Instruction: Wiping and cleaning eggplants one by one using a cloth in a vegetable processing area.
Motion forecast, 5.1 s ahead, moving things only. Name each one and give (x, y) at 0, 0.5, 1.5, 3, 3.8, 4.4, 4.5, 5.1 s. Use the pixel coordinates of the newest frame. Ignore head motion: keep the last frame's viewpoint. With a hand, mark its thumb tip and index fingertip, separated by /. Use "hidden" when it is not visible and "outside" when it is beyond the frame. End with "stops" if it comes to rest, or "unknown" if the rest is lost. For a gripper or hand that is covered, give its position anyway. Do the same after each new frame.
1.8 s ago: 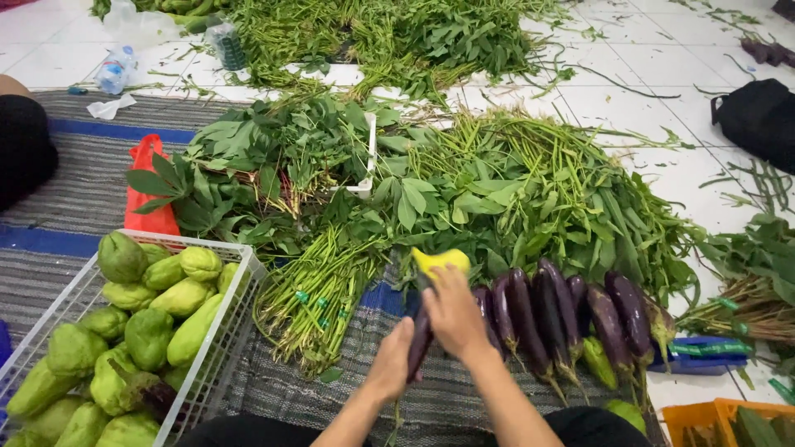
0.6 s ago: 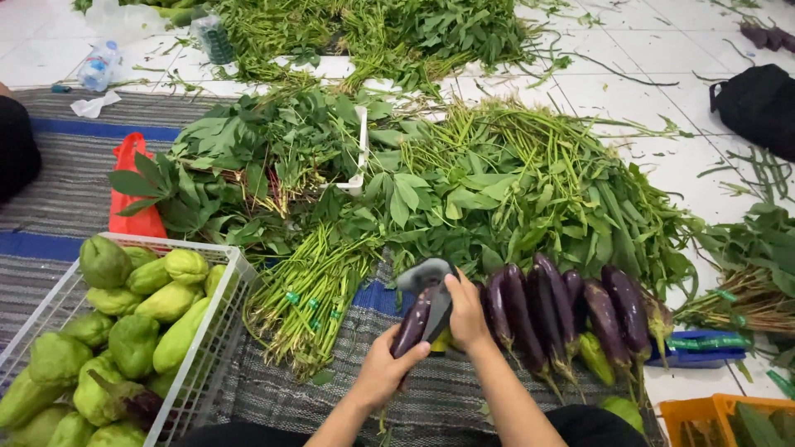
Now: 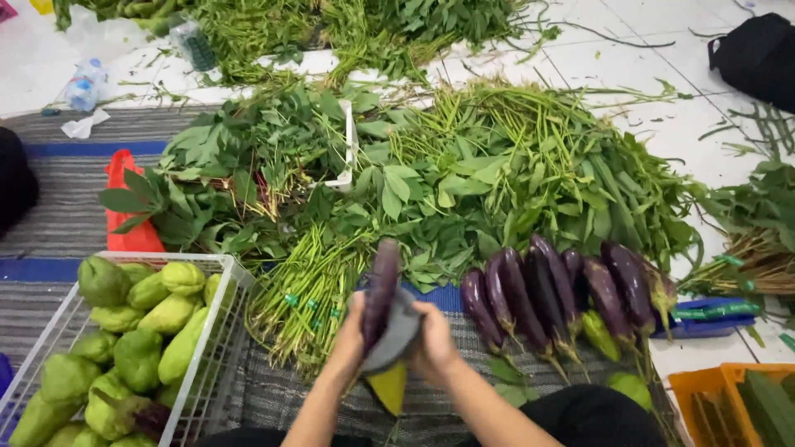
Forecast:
long purple eggplant: (380, 293) (426, 334) (398, 354) (382, 310) (386, 361) (385, 390) (384, 395) (363, 303)
yellow and grey cloth: (393, 348) (464, 287) (414, 286) (399, 354) (407, 318) (379, 319) (397, 306) (393, 334)
left hand: (355, 293)/(385, 308) (407, 331)/(420, 350) (364, 318)/(418, 320) (381, 311)/(372, 323) (361, 317)/(414, 320) (356, 319)/(404, 336) (368, 323)/(413, 349) (388, 315)/(392, 324)
right hand: (415, 302)/(386, 293) (505, 269)/(478, 252) (404, 305)/(397, 274) (397, 312)/(368, 306) (400, 293)/(407, 263) (354, 344)/(361, 285) (374, 314)/(378, 295) (397, 306)/(365, 300)

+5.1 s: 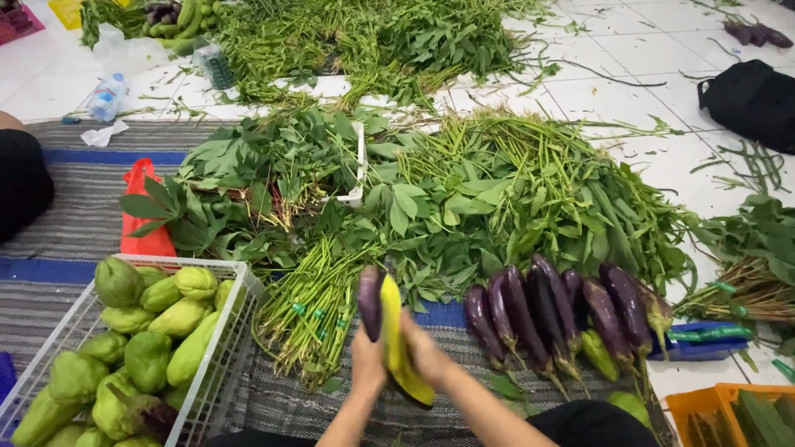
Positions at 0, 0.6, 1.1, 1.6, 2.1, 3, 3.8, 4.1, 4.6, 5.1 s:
long purple eggplant: (370, 308) (421, 363) (362, 304) (413, 333) (374, 354) (377, 297) (406, 331) (371, 311) (368, 304) (447, 287)
yellow and grey cloth: (400, 338) (424, 324) (382, 365) (433, 309) (399, 317) (398, 332) (450, 302) (428, 318) (407, 405) (407, 405)
left hand: (395, 320)/(397, 329) (412, 334)/(415, 324) (358, 309)/(369, 316) (408, 340)/(403, 318) (354, 318)/(386, 329) (369, 310)/(377, 305) (397, 328)/(396, 326) (363, 308)/(369, 315) (359, 303)/(361, 304) (422, 365)/(430, 329)
right hand: (406, 310)/(373, 304) (454, 290)/(416, 299) (372, 362)/(357, 358) (461, 291)/(431, 295) (384, 340)/(393, 301) (401, 320)/(391, 342) (456, 292)/(437, 291) (447, 304)/(428, 300) (406, 319)/(404, 313) (436, 306)/(447, 294)

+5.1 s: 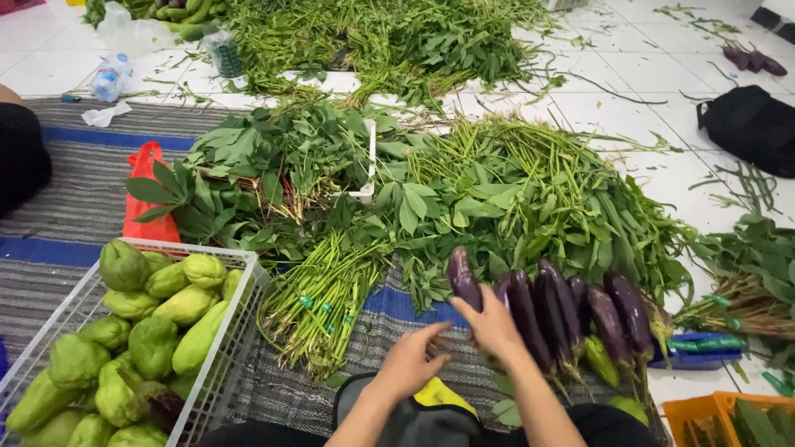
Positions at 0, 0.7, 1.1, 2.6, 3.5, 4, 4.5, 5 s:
long purple eggplant: (466, 286) (651, 279) (606, 310) (586, 323) stops
ridged green chayote: (78, 359) (78, 359) (78, 359) (78, 359) (78, 359) (66, 345) (69, 360) (69, 360)
left hand: (442, 360)/(450, 326) (439, 361)/(440, 345) (436, 364)/(439, 352) (407, 326)/(407, 306) (12, 366)/(51, 358) (87, 337)/(26, 348) (178, 309)/(140, 294) (181, 337)/(129, 330)
right hand: (456, 303)/(465, 293) (642, 303)/(666, 288) (600, 344)/(621, 322) (489, 333)/(487, 316) (452, 359)/(448, 346) stops

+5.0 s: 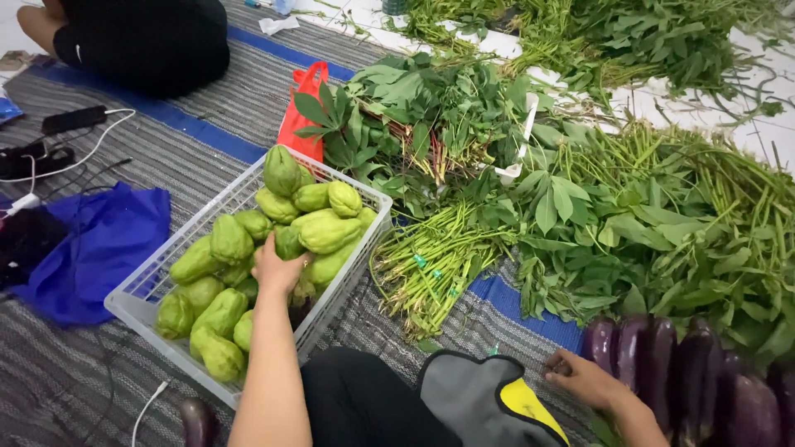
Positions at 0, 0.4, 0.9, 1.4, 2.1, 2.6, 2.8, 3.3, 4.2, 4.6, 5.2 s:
yellow and grey cloth: (487, 400) (487, 400) (487, 400) (487, 400) (477, 398) (484, 391) (507, 391) (511, 385) (577, 382) (524, 382) (570, 364)
purple eggplant with scarred tip: (301, 302) (301, 302) (301, 302) (294, 290) (499, 256) (714, 387) (705, 409) (545, 328) (514, 379) (503, 363) (575, 391)
darker green chayote: (289, 242) (249, 224) (271, 253) stops
left hand: (310, 255)/(271, 232) (270, 230)/(229, 223) (286, 284)/(270, 273) (301, 281)/(278, 269) (450, 288)/(463, 237) (527, 421)/(610, 304) (535, 407)/(621, 327) (529, 335)/(525, 308) (489, 358)/(510, 370) (487, 352)/(500, 358) (560, 391)/(569, 355)
right hand: (550, 378)/(547, 370) (539, 391)/(540, 389) (542, 387)/(541, 384) (541, 385)/(541, 386) (508, 408)/(512, 372) (540, 383)/(530, 359) (565, 358)/(553, 351) (569, 365)/(562, 364) (679, 422)/(644, 387) (567, 414)/(587, 406) (549, 404)/(574, 353)

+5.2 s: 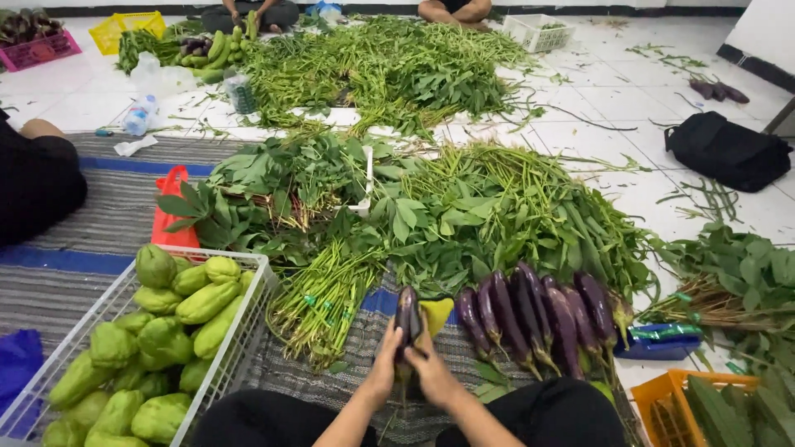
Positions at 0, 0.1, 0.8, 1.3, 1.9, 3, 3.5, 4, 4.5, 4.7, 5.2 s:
yellow and grey cloth: (430, 320) (427, 323) (433, 314) (409, 320) (430, 311) (407, 327) (428, 359) (402, 391) (449, 334) (438, 345) (451, 335)
purple eggplant with scarred tip: (406, 323) (395, 325) (411, 352) (388, 354) (412, 341) (386, 342) (422, 350) (385, 323) (431, 340) (421, 342) (432, 341)
left hand: (403, 330)/(412, 308) (385, 320)/(405, 308) (395, 338)/(418, 328) (370, 324)/(401, 318) (392, 329)/(420, 321) (372, 321)/(399, 315) (423, 358)/(426, 339) (384, 333)/(376, 329) (424, 353)/(420, 347) (415, 353)/(411, 359) (423, 354)/(421, 367)
right hand: (403, 346)/(415, 305) (393, 354)/(406, 314) (416, 330)/(421, 292) (392, 375)/(392, 321) (417, 338)/(424, 295) (389, 372)/(380, 324) (446, 313)/(436, 314) (390, 364)/(399, 398) (471, 308)/(456, 309) (458, 325)/(434, 327) (469, 311)/(453, 311)

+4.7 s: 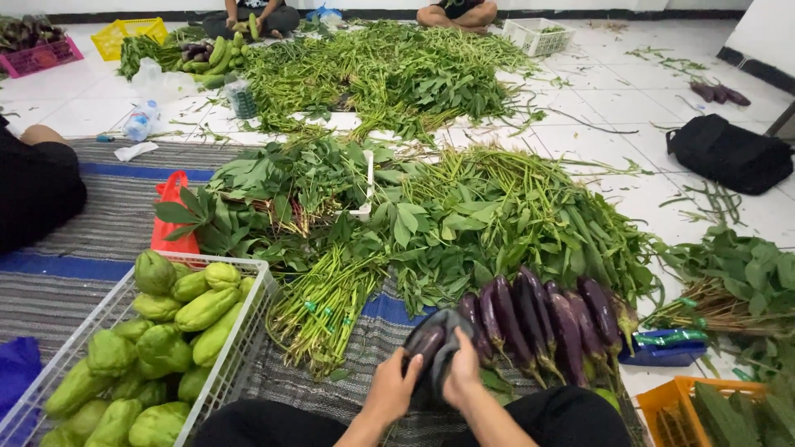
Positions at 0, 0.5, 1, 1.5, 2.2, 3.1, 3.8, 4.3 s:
yellow and grey cloth: (440, 350) (453, 340) (403, 339) (432, 311) (416, 340) (419, 351) (416, 324) (452, 332)
purple eggplant with scarred tip: (424, 348) (434, 347) (423, 354) (410, 362) (388, 371) (394, 342) (404, 355) (432, 354)
left hand: (417, 359)/(413, 365) (426, 360)/(423, 373) (355, 332)/(389, 338) (392, 335)/(428, 364) (378, 328)/(415, 341) (376, 336)/(401, 363) (395, 333)/(418, 360) (417, 346)/(423, 369)
right hand: (461, 330)/(436, 332) (472, 317)/(455, 316) (380, 381)/(372, 344) (417, 324)/(418, 290) (399, 370)/(386, 322) (402, 378)/(407, 321) (413, 344)/(419, 296) (489, 309)/(473, 306)

